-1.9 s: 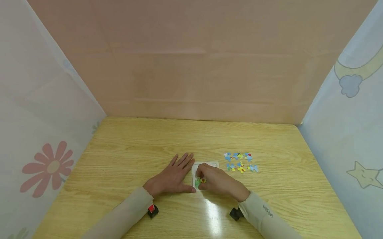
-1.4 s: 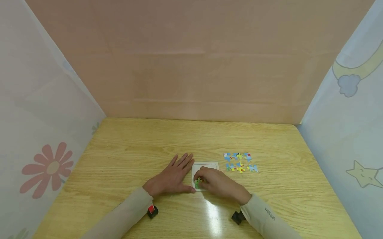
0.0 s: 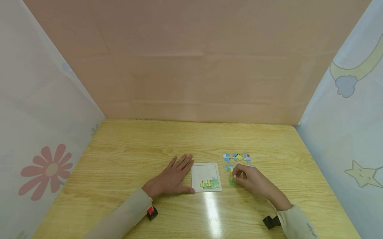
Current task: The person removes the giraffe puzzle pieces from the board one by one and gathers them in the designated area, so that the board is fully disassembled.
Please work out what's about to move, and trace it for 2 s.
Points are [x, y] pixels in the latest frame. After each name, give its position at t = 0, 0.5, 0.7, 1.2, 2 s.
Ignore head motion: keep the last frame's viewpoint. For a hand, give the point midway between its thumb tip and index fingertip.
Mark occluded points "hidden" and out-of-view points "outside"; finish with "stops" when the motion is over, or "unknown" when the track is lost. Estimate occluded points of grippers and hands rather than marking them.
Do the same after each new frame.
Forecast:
right hand: [237, 181] [235, 180] [234, 179] [223, 181] [210, 189]

